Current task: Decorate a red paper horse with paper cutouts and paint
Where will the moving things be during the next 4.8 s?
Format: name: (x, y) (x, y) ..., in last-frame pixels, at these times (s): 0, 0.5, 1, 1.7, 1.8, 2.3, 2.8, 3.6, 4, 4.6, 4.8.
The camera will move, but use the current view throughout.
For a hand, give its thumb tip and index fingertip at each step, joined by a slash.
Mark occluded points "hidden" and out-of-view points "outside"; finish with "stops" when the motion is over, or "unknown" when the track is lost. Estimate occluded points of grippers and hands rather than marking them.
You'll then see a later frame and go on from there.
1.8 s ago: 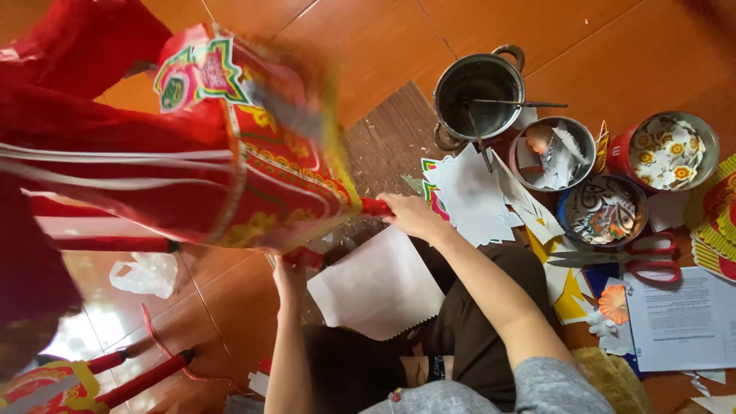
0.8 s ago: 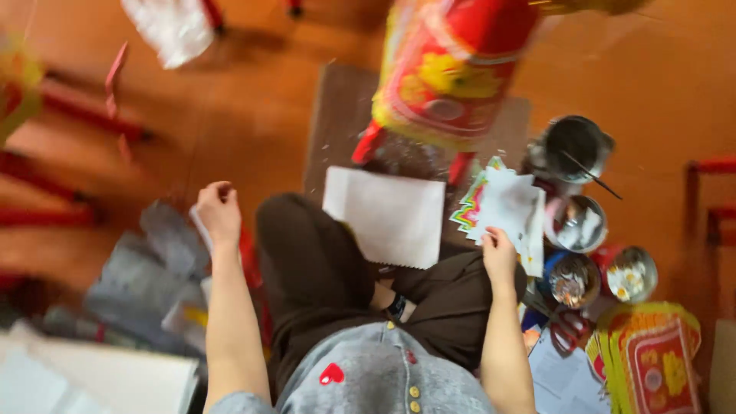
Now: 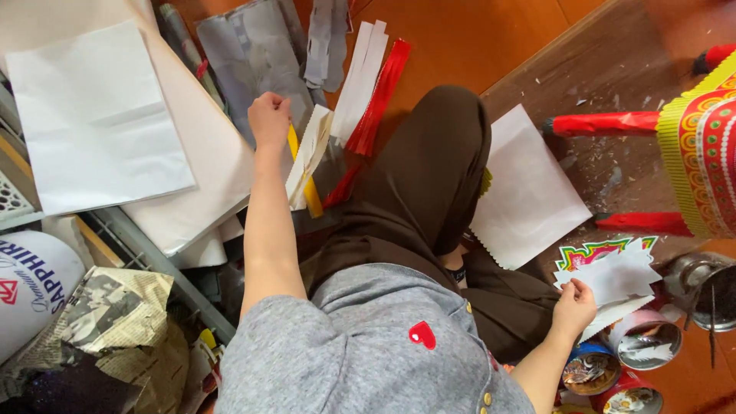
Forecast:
blue paper sheet: (522, 364) (522, 364) (522, 364) (522, 364) (522, 364) (515, 358) outside (595, 337) (544, 345) (569, 378) (565, 331)
black-handled pinking shears: hidden hidden hidden outside outside outside outside outside outside (415, 409) outside
left hand: (288, 101)/(286, 105) (464, 122)/(465, 124) (495, 343)/(509, 354) (471, 341)/(483, 353) (471, 340)/(483, 353) (476, 338)/(487, 353) (483, 343)/(497, 356) (606, 331)/(592, 337) (523, 340)/(526, 336) (548, 379)/(558, 369) (556, 335)/(572, 315)
right hand: (570, 283)/(573, 277) (573, 306)/(582, 304) (520, 344)/(514, 338) (515, 358)/(518, 359) (520, 357)/(521, 357) (515, 339)/(513, 347) (534, 411)/(531, 413) (551, 354)/(558, 344) (526, 367)/(528, 366) (382, 387)/(399, 392) (447, 386)/(461, 397)

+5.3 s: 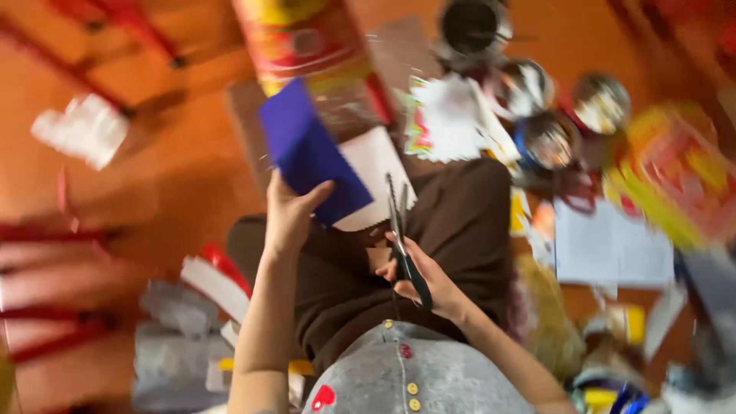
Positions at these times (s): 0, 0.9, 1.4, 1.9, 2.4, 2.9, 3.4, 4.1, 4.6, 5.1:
blue paper sheet: (311, 152) (282, 191) (286, 192) (284, 190) (262, 192) (278, 201) (304, 212) (330, 226) (323, 229) (340, 247)
black-handled pinking shears: (404, 251) (363, 278) (364, 275) (363, 269) (358, 274) (358, 271) (359, 264) (367, 254) (361, 255) (374, 245)
left hand: (337, 182)/(306, 154) (328, 221)/(293, 183) (329, 216)/(296, 182) (333, 214)/(304, 183) (294, 197)/(252, 164) (308, 207)/(275, 171) (329, 216)/(288, 171) (347, 232)/(321, 187) (327, 211)/(299, 177) (347, 223)/(313, 183)
right hand: (389, 286)/(390, 235) (364, 305)/(360, 248) (364, 301)/(364, 242) (362, 289)/(361, 251) (362, 293)/(357, 258) (361, 291)/(359, 254) (361, 286)/(357, 250) (359, 275)/(354, 244) (356, 279)/(355, 242) (364, 265)/(363, 232)

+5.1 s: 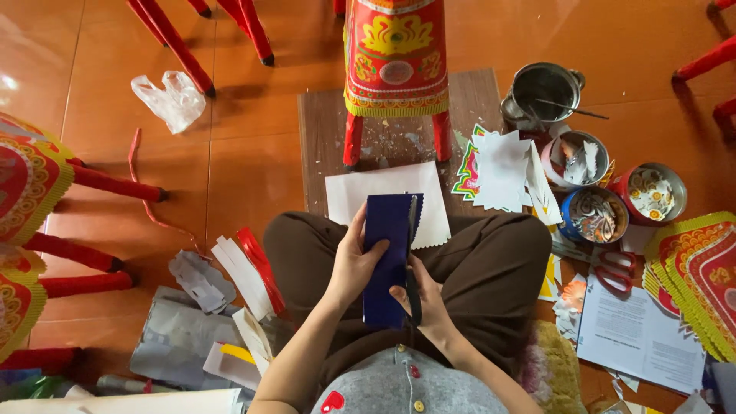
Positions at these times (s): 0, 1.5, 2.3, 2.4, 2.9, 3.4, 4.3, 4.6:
blue paper sheet: (388, 259) (510, 283) (517, 387) (542, 361) hidden hidden hidden hidden
black-handled pinking shears: (412, 267) (522, 281) hidden hidden hidden hidden hidden hidden
blue zigzag paper strip: hidden hidden hidden hidden hidden (420, 193) (449, 146) (410, 178)
bunch of blue zigzag strips with white backs: hidden (383, 264) (371, 229) (373, 227) (400, 198) (401, 174) (217, 128) (228, 154)
left hand: (389, 241)/(367, 195) (369, 220)/(380, 222) (376, 218)/(383, 222) (380, 218)/(382, 221) (394, 206)/(397, 207) (399, 191)/(409, 180) (216, 142)/(221, 143) (337, 168)/(340, 150)
right hand: (392, 285)/(398, 254) (497, 290)/(514, 258) (528, 341)/(540, 337) (478, 271)/(485, 257) (399, 210)/(401, 214) (430, 196)/(433, 202) (461, 184)/(462, 184) (405, 194)/(403, 195)

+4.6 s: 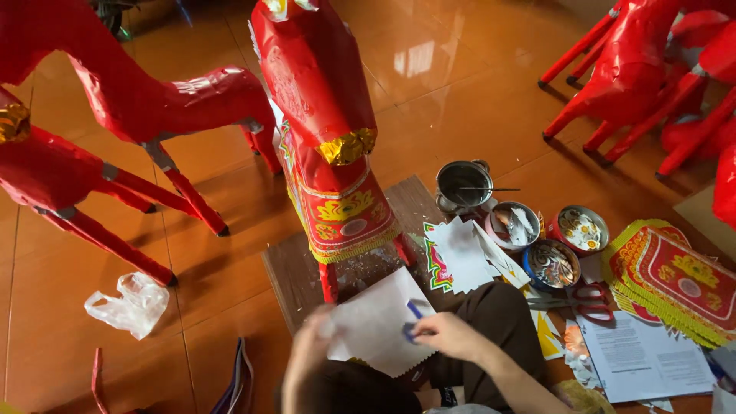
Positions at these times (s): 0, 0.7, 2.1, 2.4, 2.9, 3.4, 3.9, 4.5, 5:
blue zigzag paper strip: (413, 321) (399, 283) (360, 126) (357, 127) (341, 134) (317, 156) (317, 159) (334, 151) (344, 142)
left hand: (339, 333)/(334, 312) (363, 299)/(361, 297) (152, 208)/(166, 216) (170, 207)/(181, 212) (251, 176)/(251, 182) (276, 137)/(277, 137) (282, 139)/(279, 133) (287, 133)/(286, 137) (283, 106)/(284, 115)
right hand: (415, 339)/(414, 340) (451, 266)/(447, 265) (524, 62)/(533, 46) (509, 74)/(516, 61) (424, 115)/(426, 97) (355, 111)/(359, 92) (343, 103)/(347, 81) (341, 107)/(346, 88) (337, 110)/(340, 93)

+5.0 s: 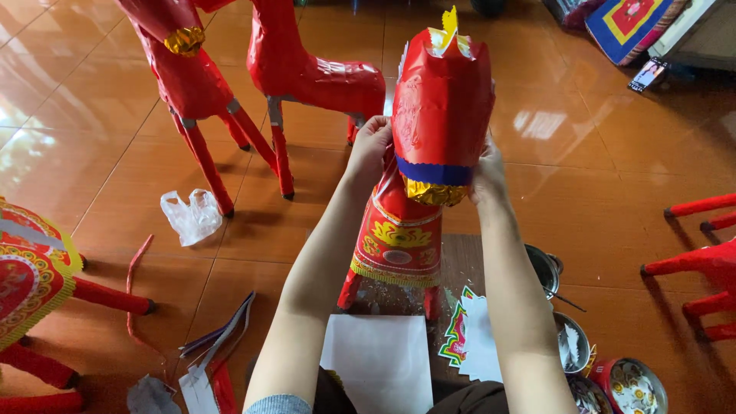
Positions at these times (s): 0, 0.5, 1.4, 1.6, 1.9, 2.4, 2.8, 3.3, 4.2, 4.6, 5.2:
left hand: (398, 117)/(395, 125) (398, 137)/(391, 144) (384, 150)/(384, 142) (376, 159)/(382, 146) (386, 173)/(390, 152) (374, 161)/(389, 144) (388, 159)/(398, 135) (381, 160)/(387, 146) (287, 219)/(296, 217) (207, 387)/(202, 386) (205, 400)/(201, 391)
right hand: (443, 142)/(454, 129) (449, 148)/(460, 136) (441, 156)/(450, 149) (461, 165)/(459, 152) (458, 172)/(445, 151) (463, 166)/(450, 154) (455, 170)/(446, 156) (455, 160)/(445, 148) (464, 263)/(458, 255) (493, 391)/(494, 387) (483, 383)/(484, 385)

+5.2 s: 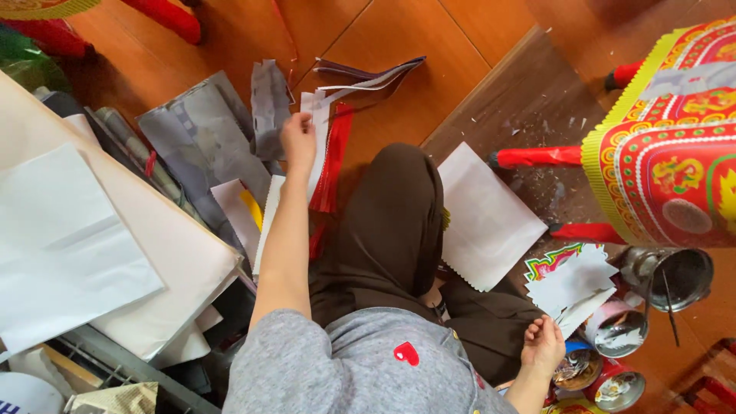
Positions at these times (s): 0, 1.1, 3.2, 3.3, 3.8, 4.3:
thin white paper strip: hidden hidden (561, 308) (580, 314) (679, 273) (637, 247)
left hand: (311, 126)/(312, 115) (317, 97)/(319, 86) (423, 110)/(416, 109) (428, 116)/(425, 119) (452, 164)/(463, 160) (451, 170)/(459, 170)
right hand: (548, 315)/(545, 315) (549, 311)/(545, 310) (571, 301)/(583, 296) (599, 311)/(609, 310) (684, 276)/(692, 270) (652, 252)/(645, 246)

